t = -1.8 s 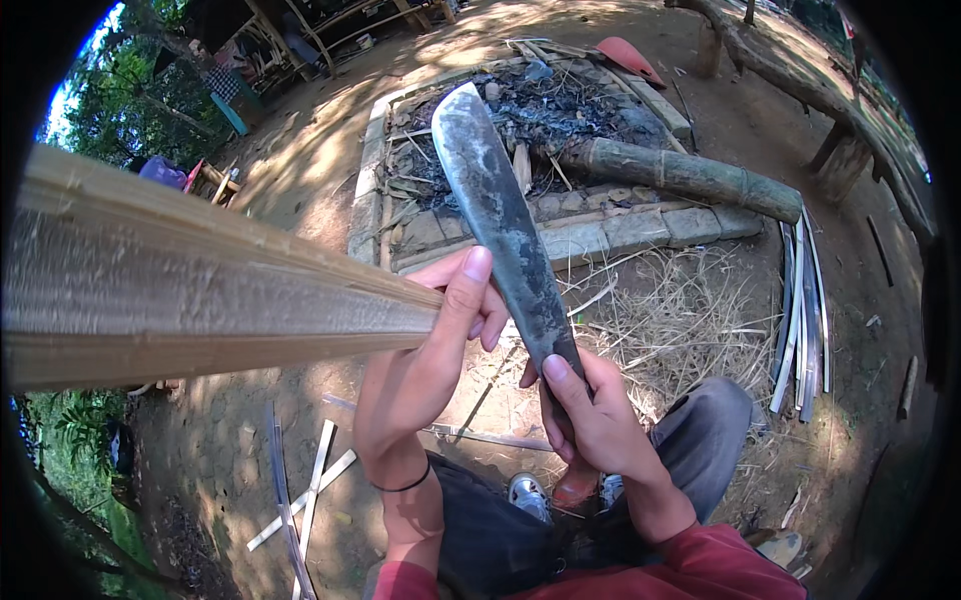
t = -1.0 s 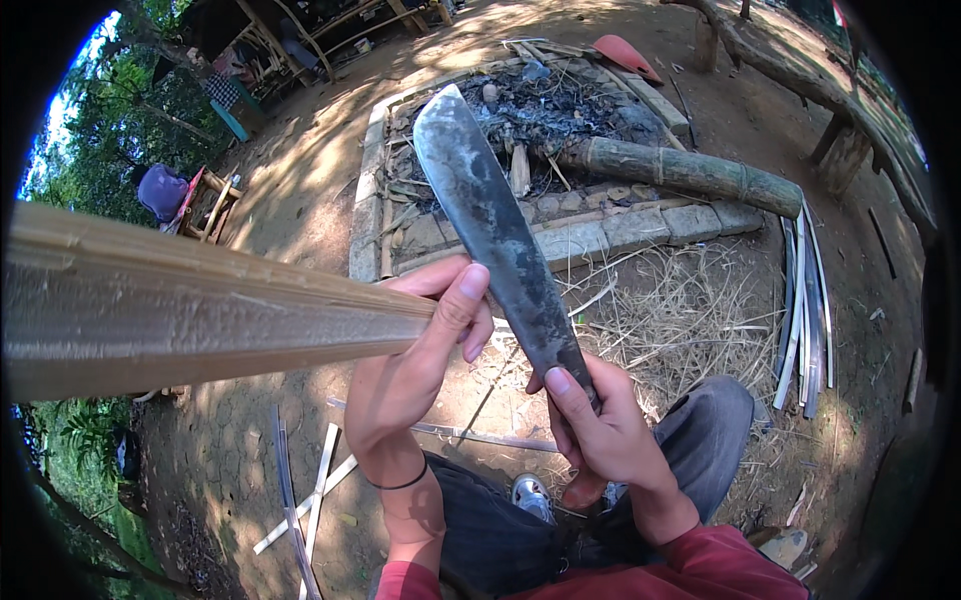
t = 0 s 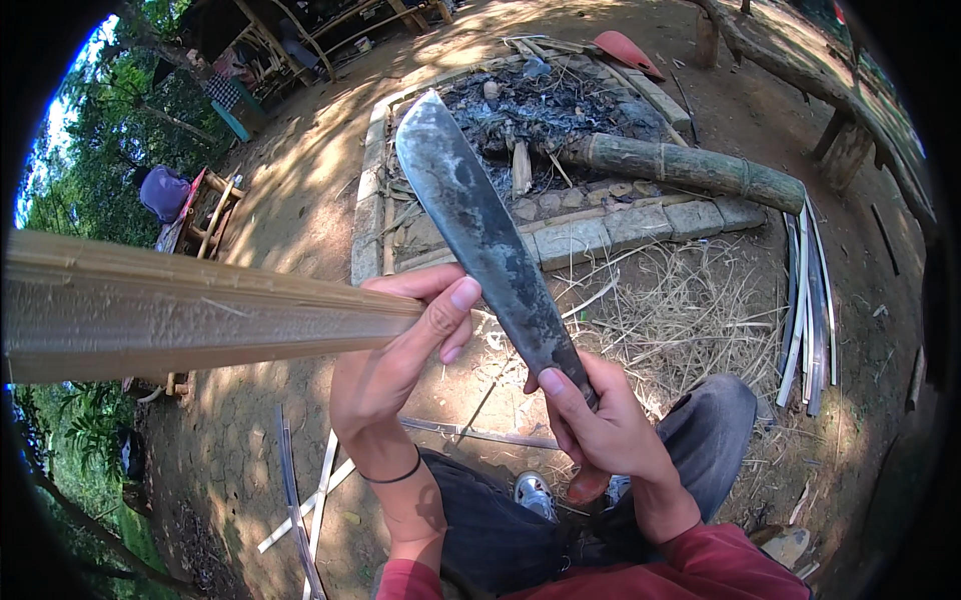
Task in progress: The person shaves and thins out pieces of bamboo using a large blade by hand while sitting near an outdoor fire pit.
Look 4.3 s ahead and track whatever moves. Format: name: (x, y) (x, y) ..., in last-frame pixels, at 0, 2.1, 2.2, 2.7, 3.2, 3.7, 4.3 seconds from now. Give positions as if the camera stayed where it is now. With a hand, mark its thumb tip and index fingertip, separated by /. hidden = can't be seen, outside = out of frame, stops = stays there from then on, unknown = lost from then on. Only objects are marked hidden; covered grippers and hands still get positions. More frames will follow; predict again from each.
machete with wooden handle: (505, 279) (486, 328) (478, 333) (473, 347) (480, 349) (464, 353) (467, 348)
long split bamboo strip: (278, 316) (387, 323) (390, 322) (377, 322) (364, 323) (370, 323) (394, 326)
left hand: (474, 276)/(493, 303) (264, 272)/(325, 262) (262, 275)/(319, 281) (256, 274)/(290, 295) (272, 272)/(292, 279) (267, 276)/(282, 286) (262, 281)/(291, 303)
right hand: (543, 373)/(528, 382) (518, 384)/(530, 410) (508, 393)/(523, 417) (501, 390)/(510, 423) (515, 374)/(513, 416) (487, 399)/(506, 415) (482, 398)/(500, 414)

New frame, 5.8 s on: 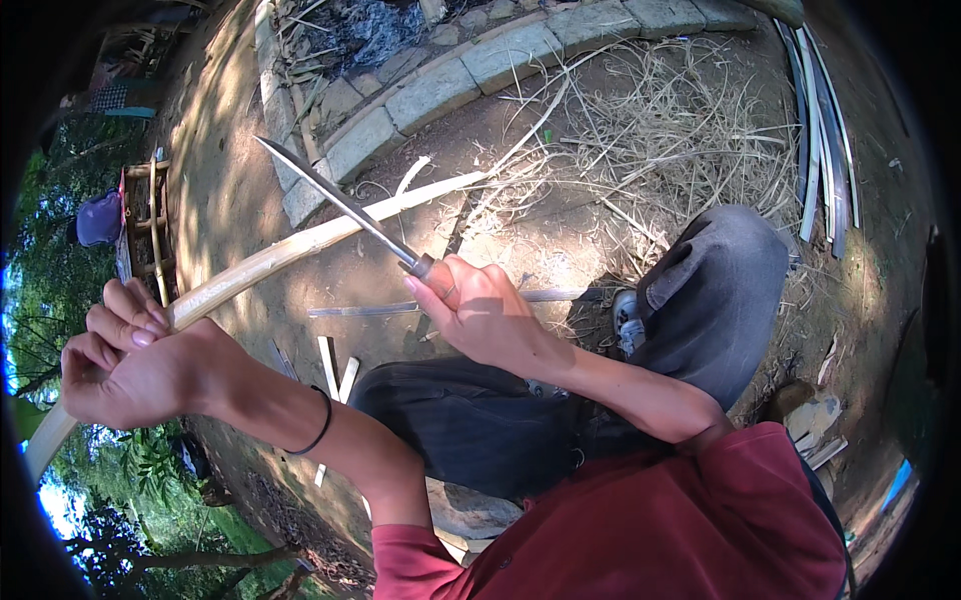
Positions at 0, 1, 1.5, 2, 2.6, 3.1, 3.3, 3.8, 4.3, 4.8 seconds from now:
machete with wooden handle: (375, 229) (402, 219) (408, 216) (412, 211) (409, 211) (418, 207) (385, 223) (378, 232) (390, 226) (396, 224)
right hand: (421, 297)/(441, 291) (430, 274)/(450, 277) (441, 271)/(448, 264) (444, 263)/(450, 263) (434, 266)/(447, 268) (442, 254)/(450, 258) (432, 272)/(444, 266) (433, 276)/(448, 280) (435, 277)/(446, 269) (434, 277)/(452, 279)

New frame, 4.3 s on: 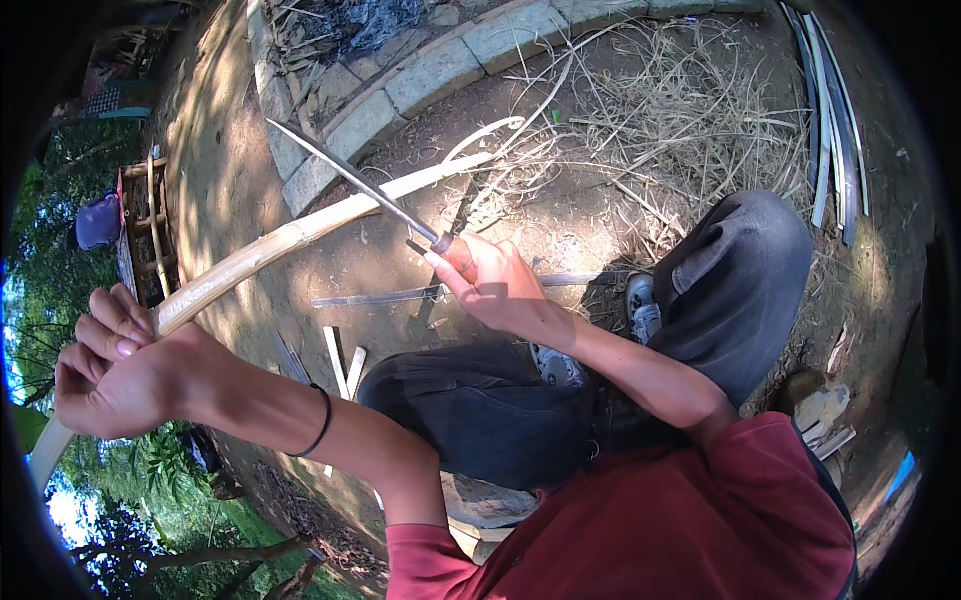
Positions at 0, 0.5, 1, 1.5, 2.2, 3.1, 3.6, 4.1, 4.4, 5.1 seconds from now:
machete with wooden handle: (396, 210) (404, 208) (427, 195) (467, 186) (430, 188) (478, 179) (485, 180) (488, 184) (520, 193) (495, 192)
long split bamboo strip: (282, 240) (284, 236) (287, 233) (276, 240) (288, 217) (284, 197) (268, 174) (266, 156) (273, 138) (272, 143)
left hand: (63, 360)/(97, 377) (68, 357)/(100, 371) (79, 345)/(100, 365) (69, 354)/(101, 376) (54, 323)/(87, 349) (45, 280)/(75, 324) (38, 231)/(62, 270) (50, 174)/(60, 228) (61, 148)/(68, 190) (48, 166)/(62, 201)
right hand: (446, 264)/(457, 255) (445, 263)/(464, 265) (462, 252)/(474, 254) (481, 233)/(486, 242) (467, 240)/(475, 241) (495, 232)/(497, 237) (498, 229)/(500, 238) (504, 235)/(507, 242) (527, 233)/(529, 248) (513, 235)/(515, 241)

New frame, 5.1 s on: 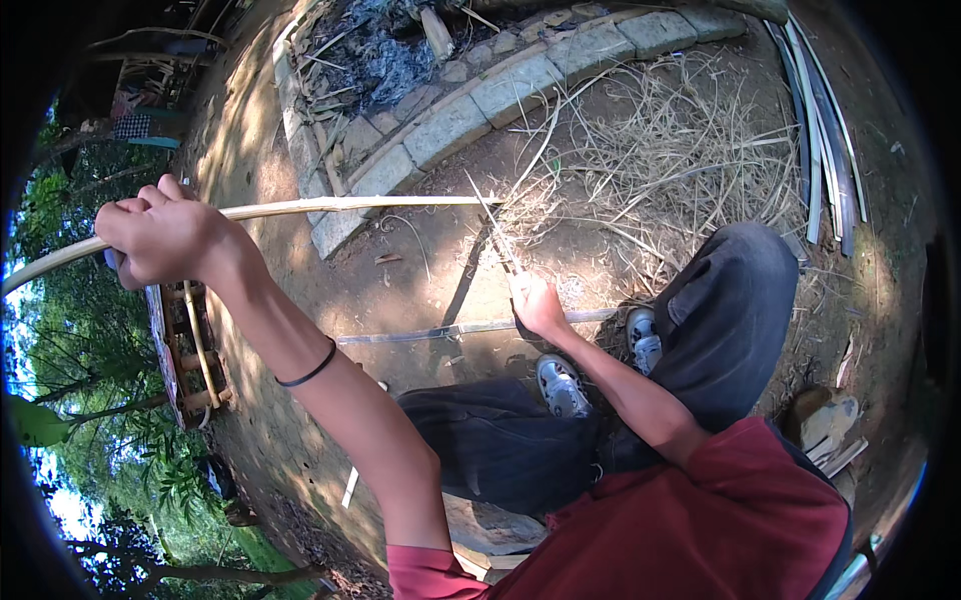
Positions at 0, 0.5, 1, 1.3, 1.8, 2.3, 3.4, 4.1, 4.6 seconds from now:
machete with wooden handle: (502, 240) (459, 223) (411, 220) (396, 234) (428, 232) (430, 224) (405, 234) (457, 223) (464, 215)
long split bamboo strip: (312, 204) (272, 247) (281, 255) (300, 256) (316, 254) (331, 253) (326, 253) (323, 255) (326, 247)
left hand: (125, 194)/(142, 225) (107, 273)/(148, 298) (101, 317)/(182, 298) (112, 309)/(174, 329) unknown
right hand: (518, 279)/(521, 284) (481, 273)/(492, 286) (429, 274)/(450, 284) (433, 288)/(451, 290) (453, 286)/(469, 288) (448, 269)/(456, 271) (439, 280)/(444, 277) (469, 261)/(475, 265) (474, 252)/(482, 258)

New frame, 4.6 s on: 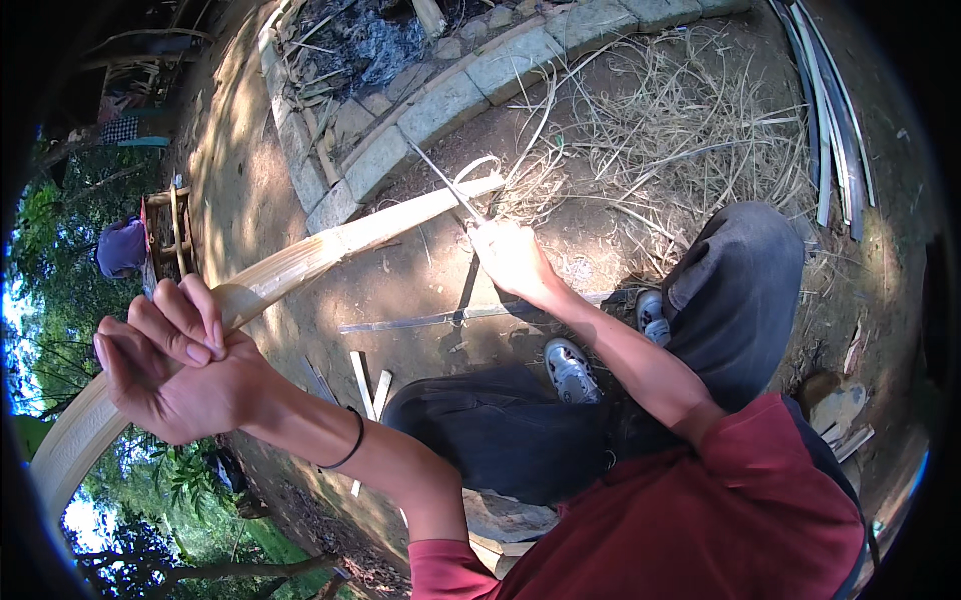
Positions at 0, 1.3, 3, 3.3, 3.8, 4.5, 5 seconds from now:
machete with wooden handle: (461, 199) (482, 194) (517, 218) (455, 223) (480, 221) (477, 206) (481, 200)
long split bamboo strip: (309, 255) (309, 255) (301, 258) (302, 255) (295, 284) (294, 289) (300, 291)
left hand: (98, 348)/(145, 353) (96, 347)/(149, 364) (102, 330)/(148, 356) (109, 336)/(147, 361) (138, 370)/(163, 388) (142, 365)/(163, 386) (136, 376)/(160, 394)
right hand: (474, 238)/(482, 243) (499, 225)/(503, 235) (525, 249)/(532, 259) (480, 272)/(484, 277) (496, 258)/(497, 262) (497, 238)/(497, 242) (502, 236)/(501, 239)

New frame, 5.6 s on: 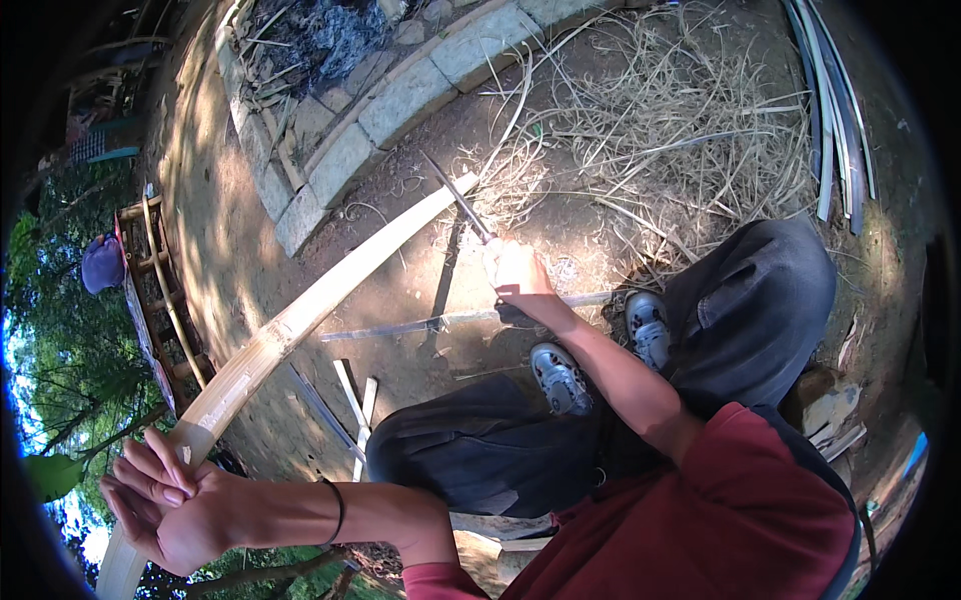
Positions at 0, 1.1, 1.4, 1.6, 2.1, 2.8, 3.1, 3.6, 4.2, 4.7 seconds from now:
machete with wooden handle: (470, 213) (318, 324) (309, 347) (288, 366) (293, 360) (287, 378) (296, 353) (326, 328) (298, 359) (338, 339)
long split bamboo strip: (279, 334) (220, 400) (209, 412) (206, 416) (218, 414) (223, 433) (224, 428) (240, 410) (230, 422) (248, 430)
left hand: (114, 492)/(148, 514) (134, 551)/(156, 488) (136, 564)/(149, 477) (144, 574)/(143, 471) (150, 581)/(151, 482) outside/(148, 492) outside/(150, 498) outside/(141, 490) outside/(147, 495) outside/(162, 509)
right hand: (491, 256)/(494, 259) (376, 381)/(418, 385) (377, 410)/(418, 396) (359, 432)/(399, 414) (363, 430)/(401, 403) (384, 431)/(416, 402) (383, 420)/(416, 391) (407, 403)/(434, 380) (385, 430)/(412, 402) (412, 405)/(439, 383)

